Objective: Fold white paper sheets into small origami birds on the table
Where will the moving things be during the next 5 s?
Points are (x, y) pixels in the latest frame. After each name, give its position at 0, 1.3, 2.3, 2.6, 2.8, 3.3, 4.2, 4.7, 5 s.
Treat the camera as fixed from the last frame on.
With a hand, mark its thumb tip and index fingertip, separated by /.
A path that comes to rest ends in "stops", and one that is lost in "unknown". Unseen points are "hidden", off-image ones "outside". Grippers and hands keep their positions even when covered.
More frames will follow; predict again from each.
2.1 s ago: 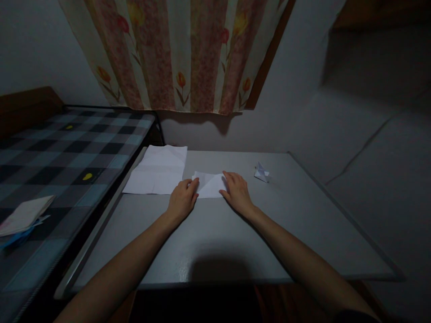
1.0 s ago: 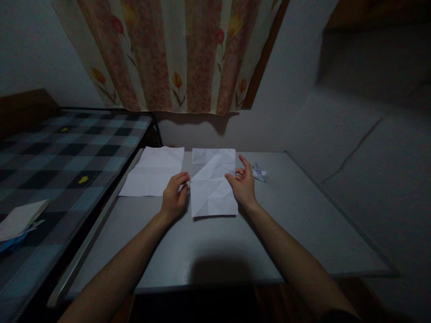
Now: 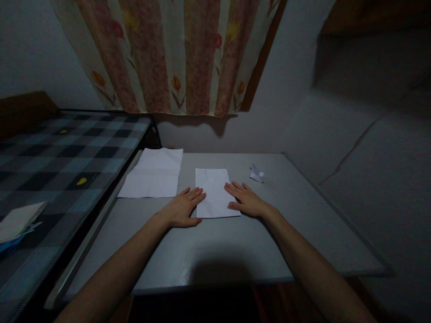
creased white origami paper: (213, 193) (207, 192) (210, 190) (210, 189) (211, 189) (207, 181) (204, 187) (205, 186) (202, 190)
left hand: (198, 221)/(206, 195) (196, 200)/(204, 191) (199, 205)/(198, 187) (199, 205)/(196, 183) (199, 205)/(195, 180) (196, 197)/(199, 193) (203, 203)/(204, 202) (206, 209)/(205, 207) (209, 225)/(213, 212)
right hand: (228, 205)/(224, 187) (212, 199)/(209, 180) (219, 196)/(222, 175) (224, 187)/(226, 170) (228, 183)/(226, 176) (233, 183)/(232, 182) (218, 198)/(221, 195) (214, 206)/(211, 206) (218, 202)/(214, 195)

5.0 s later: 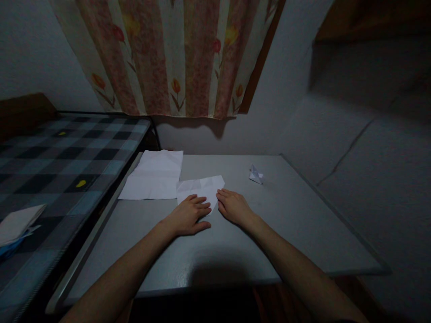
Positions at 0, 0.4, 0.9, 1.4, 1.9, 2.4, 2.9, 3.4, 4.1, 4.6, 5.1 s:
creased white origami paper: (202, 192) (203, 194) (206, 192) (209, 195) (206, 193) (207, 193) (206, 191) (207, 194) (208, 194) (205, 178) (209, 190)
left hand: (209, 226)/(213, 214) (197, 230)/(213, 208) (193, 206)/(201, 192) (206, 207)/(205, 203) (209, 212)/(210, 198) (210, 212)/(210, 199) (210, 213)/(209, 200) (206, 212)/(200, 197) (206, 213)/(201, 198) (207, 210)/(207, 195) (204, 206)/(207, 195)
right hand: (219, 204)/(214, 197) (214, 210)/(218, 190) (215, 209)/(213, 193) (216, 202)/(215, 200) (219, 196)/(211, 178) (218, 193)/(209, 177) (214, 201)/(203, 194) (228, 203)/(217, 193) (220, 195)/(215, 179) (220, 181)/(221, 181) (223, 200)/(222, 201)

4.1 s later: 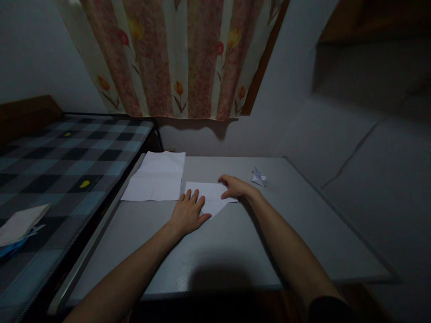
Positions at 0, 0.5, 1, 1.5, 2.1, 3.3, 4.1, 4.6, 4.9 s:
creased white origami paper: (211, 196) (207, 180) (212, 193) (212, 193) (212, 194) (210, 183) (212, 202) stops
left hand: (209, 215)/(204, 201) (210, 213)/(210, 197) (207, 208)/(210, 198) (200, 200)/(202, 191) (201, 204)/(209, 200) (207, 194)/(213, 189) (209, 204)/(212, 192) (192, 201)/(200, 195) (194, 210)/(205, 206)
right hand: (223, 198)/(217, 182) (223, 183)/(224, 183) (225, 203)/(225, 203) (224, 197)/(231, 200) (223, 206)/(214, 202) (213, 197)/(217, 187) (215, 201)/(217, 187) (226, 198)/(218, 196) (226, 206)/(219, 205)

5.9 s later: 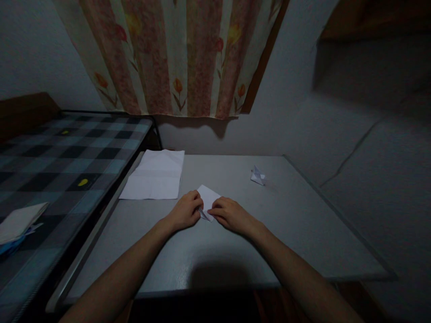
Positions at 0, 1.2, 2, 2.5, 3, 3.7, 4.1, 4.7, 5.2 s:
left hand: (198, 211)/(204, 211) (197, 200)/(199, 189) (198, 200)/(198, 195) (196, 202)/(199, 202) (197, 206)/(200, 207) (213, 215)/(212, 197) (208, 204)/(209, 190) (211, 216)/(213, 199) (200, 201)/(205, 189)
right hand: (213, 216)/(207, 215) (217, 198)/(216, 197) (217, 200)/(216, 199) (225, 196)/(220, 199) (225, 202)/(217, 204) (216, 204)/(215, 202) (214, 203)/(211, 195) (219, 198)/(216, 193) (219, 199)/(217, 195)

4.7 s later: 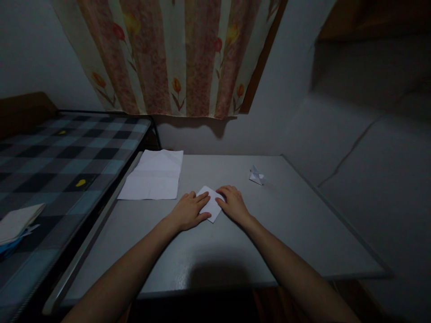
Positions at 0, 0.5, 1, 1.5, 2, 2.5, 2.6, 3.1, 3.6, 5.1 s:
creased white origami paper: (211, 204) (210, 203) (208, 212) (207, 215) (206, 213) (208, 194) (206, 200) (208, 195) (209, 195) (206, 197)
left hand: (210, 215)/(212, 199) (198, 201)/(203, 188) (192, 205)/(196, 207) (207, 226)/(197, 208) (207, 222)/(204, 188) (202, 198)/(206, 193) (201, 196)/(205, 191) (211, 208)/(202, 187) (206, 203)/(203, 187) (196, 205)/(201, 196)
right hand: (217, 198)/(215, 193) (218, 199)/(216, 194) (222, 208)/(217, 207) (210, 219)/(208, 208) (210, 212)/(208, 210) (210, 200)/(216, 192) (210, 200)/(213, 192) (208, 201)/(214, 195) (209, 201)/(212, 189) (214, 202)/(210, 195)

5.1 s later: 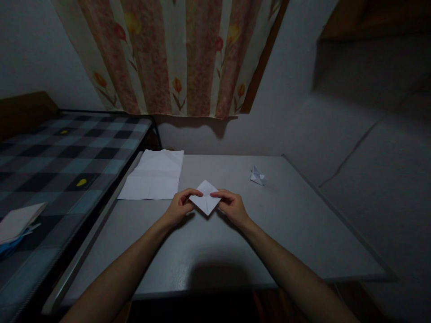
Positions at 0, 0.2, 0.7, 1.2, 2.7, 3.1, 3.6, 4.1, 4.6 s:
left hand: (196, 206)/(201, 196) (201, 207)/(201, 195) (202, 198)/(200, 190) (196, 204)/(203, 205) (208, 211)/(202, 206) (207, 213)/(204, 200) (203, 200)/(206, 196) (205, 201)/(202, 194) (213, 211)/(207, 199)
right hand: (214, 203)/(211, 196) (213, 204)/(211, 197) (213, 199)/(212, 188) (216, 204)/(209, 205) (210, 208)/(213, 205) (211, 208)/(210, 200) (208, 203)/(215, 205) (211, 199)/(216, 204) (206, 206)/(208, 199)

